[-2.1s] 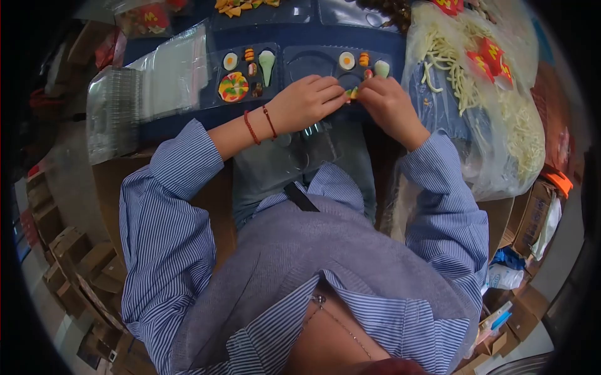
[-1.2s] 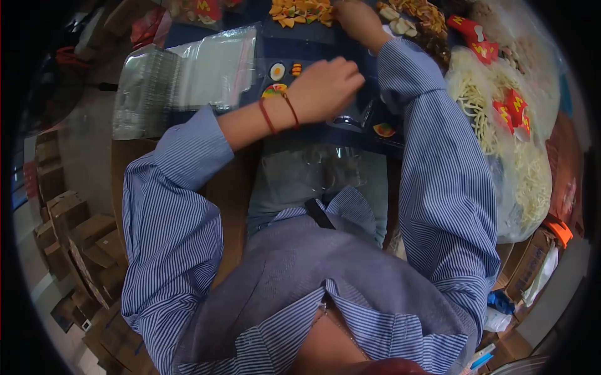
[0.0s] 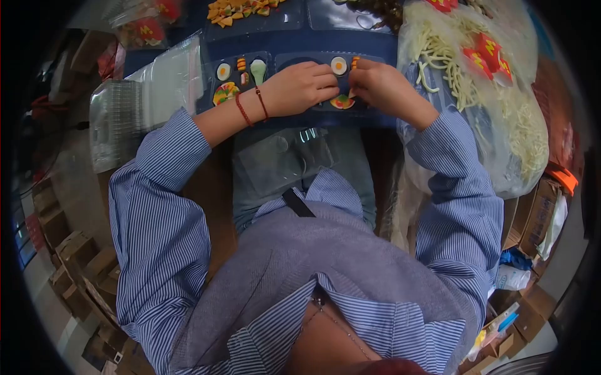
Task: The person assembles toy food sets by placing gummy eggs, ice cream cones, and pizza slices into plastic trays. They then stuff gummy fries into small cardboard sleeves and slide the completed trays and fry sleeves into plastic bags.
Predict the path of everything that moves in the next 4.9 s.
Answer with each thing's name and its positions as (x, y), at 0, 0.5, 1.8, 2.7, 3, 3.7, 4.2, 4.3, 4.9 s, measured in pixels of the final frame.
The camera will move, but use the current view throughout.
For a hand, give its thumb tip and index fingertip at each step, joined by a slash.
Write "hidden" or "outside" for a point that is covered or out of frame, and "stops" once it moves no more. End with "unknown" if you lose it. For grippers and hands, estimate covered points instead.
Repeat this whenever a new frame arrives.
toy pizza slice: hidden hidden (307, 1) (341, 79) (336, 73) (335, 83) (344, 82) stops
left hand: (322, 93)/(335, 89) (332, 90)/(332, 80) (303, 25)/(299, 20) (330, 81)/(335, 74) (329, 75)/(335, 66) (330, 80)/(328, 74) (432, 205)/(440, 197) (428, 205)/(432, 199) (332, 87)/(330, 82)
right hand: (356, 91)/(356, 86) (354, 90)/(357, 84) outside (347, 82)/(356, 83) (337, 88)/(346, 87) (336, 83)/(343, 80) (525, 138)/(530, 134) (500, 130)/(504, 124) (344, 81)/(343, 76)

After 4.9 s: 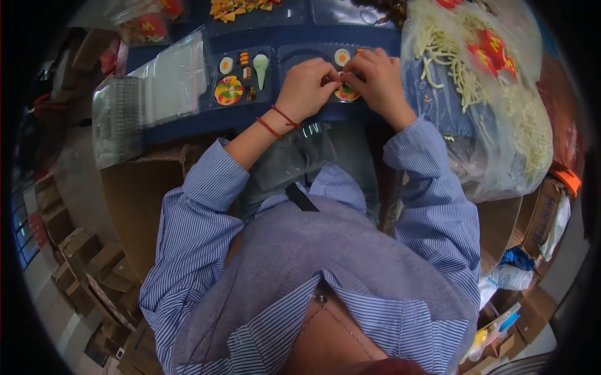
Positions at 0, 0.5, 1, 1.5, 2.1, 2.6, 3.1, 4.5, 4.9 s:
left hand: (336, 82)/(334, 77) (334, 95)/(335, 89) (333, 101)/(339, 93) (336, 108)/(337, 101) (332, 105)/(334, 100) (329, 96)/(332, 90) (461, 262)/(453, 249) (430, 95)/(434, 82) (505, 73)/(511, 62)
right hand: (348, 76)/(347, 70) (364, 90)/(357, 74) (355, 96)/(348, 80) (355, 95)/(355, 90) (491, 157)/(479, 163) (366, 136)/(372, 113) (390, 181)/(393, 173) (444, 95)/(447, 87) (467, 103)/(468, 95)

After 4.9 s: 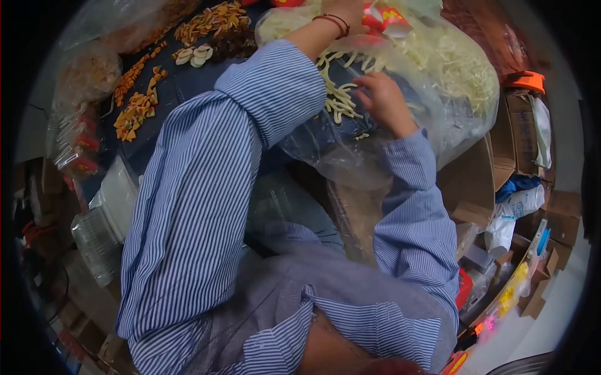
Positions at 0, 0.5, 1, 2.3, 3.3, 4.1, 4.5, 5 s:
red fry sleeve with yellow W: hidden (346, 8) (247, 153) (272, 170) (264, 170) (220, 133) (171, 170) (140, 212)
bunch of pale toy fries: hidden hidden (364, 72) (352, 82) (303, 78) (220, 114) (169, 157) (137, 209)
left hand: (377, 34)/(378, 16) (352, 21)/(350, 0) (262, 170)/(246, 133) (283, 187)/(270, 154) (278, 191)/(256, 152) (237, 141)/(197, 128) (192, 167)/(151, 165) (160, 200)/(119, 207)
right hand: (357, 93)/(355, 83) (361, 89)/(361, 84) (370, 77)/(369, 73) (349, 91)/(350, 91) (297, 93)/(311, 86) (233, 120)/(226, 110) (172, 165)/(173, 158) (128, 203)/(122, 198)

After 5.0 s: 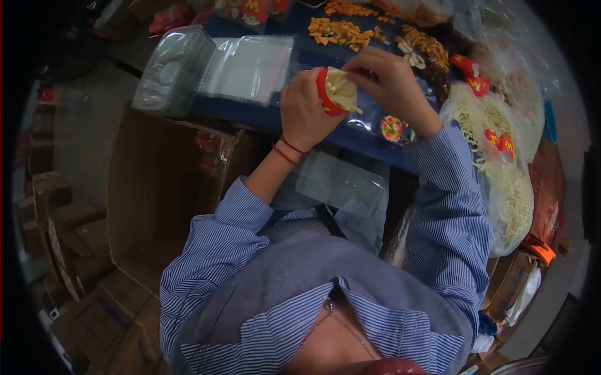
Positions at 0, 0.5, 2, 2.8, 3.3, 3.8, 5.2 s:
red fry sleeve with yellow W: (332, 93) (277, 79) hidden (274, 82) stops
red fry sleeve with yellow W: (491, 139) (491, 139) (496, 149) (449, 144) (435, 154) (433, 157) (429, 167)
bunch of pale toy fries: (342, 89) (280, 70) hidden (277, 68) stops
bunch of pale toy fries: hidden hidden hidden (472, 156) (473, 142) (471, 136) (457, 152)
left hand: (344, 106)/(324, 67) (294, 78)/(255, 62) (488, 150)/(497, 135) (439, 158)/(443, 125) (426, 171)/(429, 134) (423, 175)/(427, 139) (423, 186)/(423, 150)
right hand: (351, 78)/(349, 69) (320, 55)/(312, 51) (468, 173)/(471, 171) (462, 167)/(465, 163) (474, 140)/(474, 140) (470, 137)/(474, 137) (456, 161)/(460, 154)

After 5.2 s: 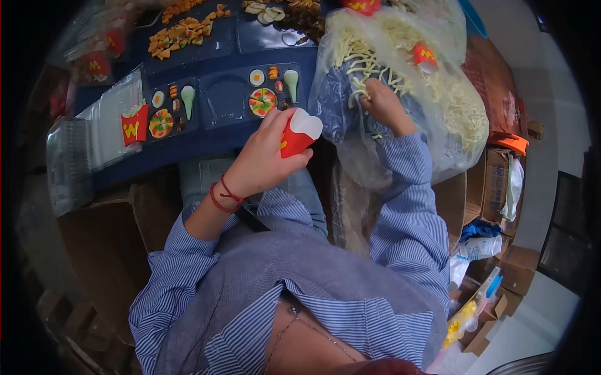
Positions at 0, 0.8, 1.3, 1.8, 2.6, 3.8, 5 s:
red fry sleeve with yellow W: (299, 134) (327, 90) (304, 85) (257, 83) (222, 105) (223, 98) (211, 111)
bunch of pale toy fries: (361, 86) (329, 77) (306, 69) (260, 70) (222, 95) (212, 82) (209, 96)
clear plastic tray lid: (266, 175) (266, 175) (266, 175) (266, 175) (266, 175) (266, 175) (244, 163)
left hand: (310, 154)/(297, 112) (323, 106)/(314, 68) (315, 101)/(296, 61) (292, 91)/(248, 58) (252, 107)/(209, 75) (235, 108)/(218, 85) (219, 162)/(225, 168)
right hand: (362, 97)/(365, 87) (337, 82)/(337, 68) (315, 85)/(314, 77) (344, 89)/(340, 85) (241, 98)/(233, 96) (238, 90)/(228, 87) (259, 156)/(248, 153)

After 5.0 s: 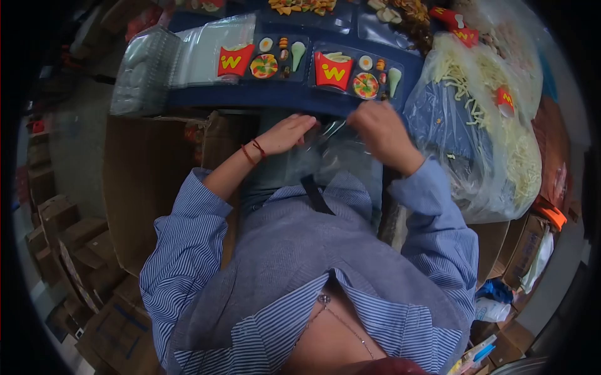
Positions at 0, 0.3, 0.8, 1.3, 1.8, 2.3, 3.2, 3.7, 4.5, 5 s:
clear tray of toy food: (356, 75) (355, 73) (371, 62) stops
clear tray of toy food: (261, 58) (261, 58) (261, 58) (261, 58) (265, 60) (278, 41) (250, 64) (251, 50) (274, 77) (254, 73)
red fry sleeve with yellow W: (234, 61) (234, 61) (234, 61) (234, 61) (241, 63) (255, 38) (224, 69) (224, 52) (248, 78) (227, 77)
red fry sleeve with yellow W: (332, 71) (333, 71) (350, 62) (347, 57) stops
bunch of pale toy fries: (236, 47) (236, 47) (236, 47) (236, 47) (241, 50) (260, 23) (223, 56) (226, 39) (247, 63) (225, 64)
bunch of pale toy fries: (335, 57) (337, 56) (353, 47) stops
clear plastic tray lid: (329, 136) (327, 155) (260, 49) (265, 63) (269, 60) (283, 41) (257, 64) (258, 51) (281, 78) (261, 74)
clear plastic sleeve bag: (208, 53) (208, 53) (208, 53) (208, 53) (208, 53) (207, 53) (215, 47) (204, 48) (217, 51) (222, 46)
left hand: (313, 123)/(313, 132) (312, 153)/(311, 147) (235, 37)/(234, 26) (225, 70)/(213, 54) (232, 68)/(224, 45) (235, 66)/(222, 68) (201, 66)/(195, 60) (198, 53)/(188, 51) (212, 71)/(208, 65) (208, 63)/(196, 58)
right hand: (362, 128)/(354, 121) (365, 57)/(360, 45) (371, 70)/(367, 48) (246, 88)/(238, 44) (253, 86)/(254, 38) (263, 62)/(275, 22) (247, 84)/(228, 52) (239, 70)/(231, 38) (270, 95)/(255, 60) (253, 89)/(232, 56)

